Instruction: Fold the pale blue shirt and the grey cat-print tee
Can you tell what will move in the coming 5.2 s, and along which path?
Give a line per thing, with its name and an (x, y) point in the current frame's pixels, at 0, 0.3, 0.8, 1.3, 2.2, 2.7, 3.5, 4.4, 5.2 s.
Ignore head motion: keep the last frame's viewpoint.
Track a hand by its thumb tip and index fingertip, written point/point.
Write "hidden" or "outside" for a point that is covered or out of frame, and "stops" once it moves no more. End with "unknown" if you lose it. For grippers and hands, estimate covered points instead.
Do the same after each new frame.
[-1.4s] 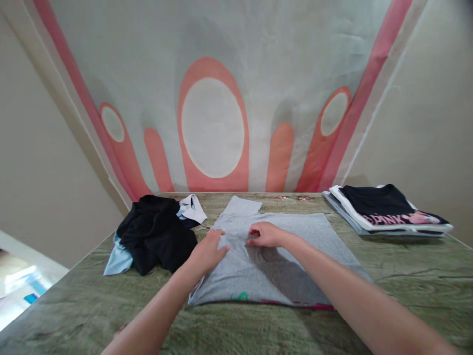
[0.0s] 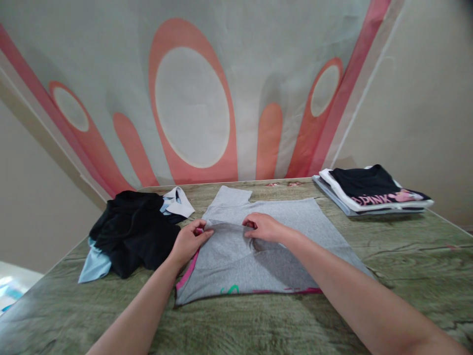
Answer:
left hand: (213, 232)/(210, 231) (214, 251)/(212, 249) (217, 258)/(229, 261) (231, 259)/(246, 245) (225, 295)/(232, 268) (228, 301)/(234, 270) (245, 226)/(243, 232) (211, 223)/(211, 224) (215, 224)/(211, 227)
right hand: (247, 237)/(244, 228) (250, 236)/(245, 230) (254, 224)/(247, 226) (243, 236)/(240, 238) (238, 233)/(229, 232) (243, 255)/(237, 235) (291, 264)/(277, 257) (291, 264)/(278, 256) (250, 227)/(247, 226)

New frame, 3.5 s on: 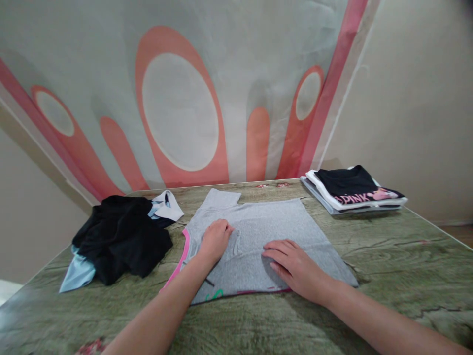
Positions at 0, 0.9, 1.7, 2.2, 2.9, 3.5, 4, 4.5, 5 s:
left hand: (232, 228)/(230, 234) (198, 226)/(198, 227) (202, 227)/(199, 230) (201, 224)/(198, 229) (201, 227)/(197, 230) (231, 251)/(240, 247) (227, 251)/(231, 246) (213, 254)/(216, 246) (181, 262)/(177, 263)
right hand: (274, 263)/(262, 257) (275, 263)/(262, 256) (237, 229)/(234, 228) (237, 229)/(237, 230) (234, 237)/(236, 236) (235, 235)/(236, 234) stops

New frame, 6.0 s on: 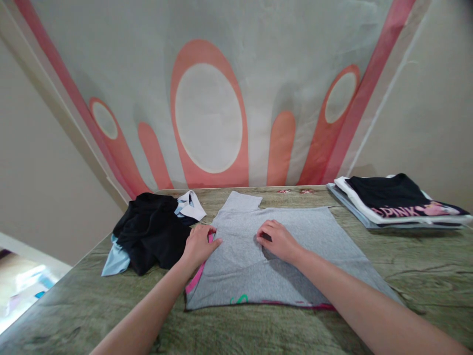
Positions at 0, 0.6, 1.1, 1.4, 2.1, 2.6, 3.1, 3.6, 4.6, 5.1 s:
left hand: (220, 239)/(216, 233) (221, 234)/(217, 234) (223, 236)/(219, 234) (228, 257)/(225, 255) (230, 257)/(229, 257) (219, 233)/(219, 232) (220, 236)/(219, 235) (220, 256)/(225, 256) (235, 285)/(239, 290) (234, 288)/(239, 293)
right hand: (259, 238)/(260, 239) (260, 238)/(260, 239) (262, 236)/(261, 235) (261, 237)/(260, 234) (262, 235)/(260, 234) (262, 239)/(261, 237) (261, 238)/(257, 243) (264, 240)/(262, 236) (269, 239)/(259, 237) (270, 238)/(263, 239)

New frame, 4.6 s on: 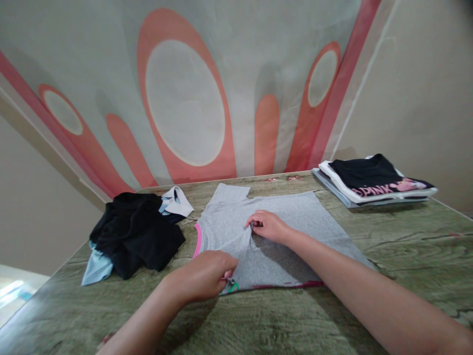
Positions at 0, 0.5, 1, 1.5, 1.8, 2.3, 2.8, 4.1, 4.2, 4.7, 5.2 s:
left hand: (224, 278)/(228, 282) (223, 280)/(228, 285) (249, 247)/(253, 239) (249, 254)/(254, 239) (195, 269)/(210, 254) (199, 258)/(205, 256) (199, 252)/(208, 247) (263, 272)/(262, 239) (261, 267)/(261, 235) (255, 261)/(252, 232) (229, 291)/(234, 276)

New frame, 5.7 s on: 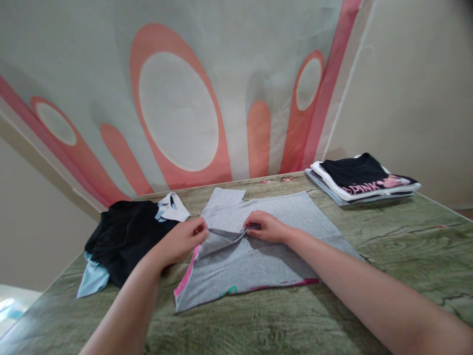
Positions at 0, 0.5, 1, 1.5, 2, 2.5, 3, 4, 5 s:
left hand: (208, 234)/(206, 239) (213, 231)/(204, 232) (213, 235)/(210, 225) (208, 233)/(202, 235) (207, 231)/(203, 233) (214, 237)/(209, 236) (224, 266)/(226, 266) (234, 244)/(240, 238) (241, 286)/(236, 253)
right hand: (250, 233)/(245, 230) (245, 233)/(241, 228) (245, 233)/(246, 230) (245, 232)/(246, 231) (243, 237)/(240, 239) (244, 236)/(241, 233) (245, 231)/(243, 230) (249, 224)/(244, 226) (249, 230)/(239, 231)

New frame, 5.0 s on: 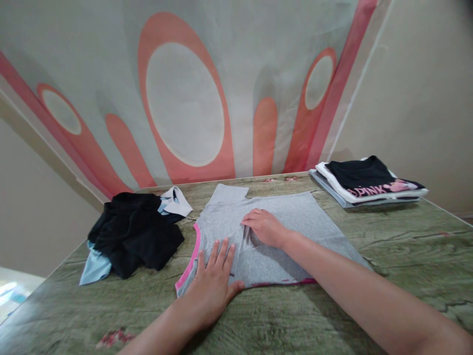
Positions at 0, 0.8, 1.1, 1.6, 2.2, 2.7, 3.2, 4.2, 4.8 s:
left hand: (242, 282)/(238, 249) (225, 268)/(233, 257) (225, 258)/(228, 255) (210, 233)/(210, 234) (210, 227)/(205, 230) (208, 232)/(207, 223) (244, 258)/(254, 243) (234, 249)/(240, 230) (213, 225)/(207, 220)

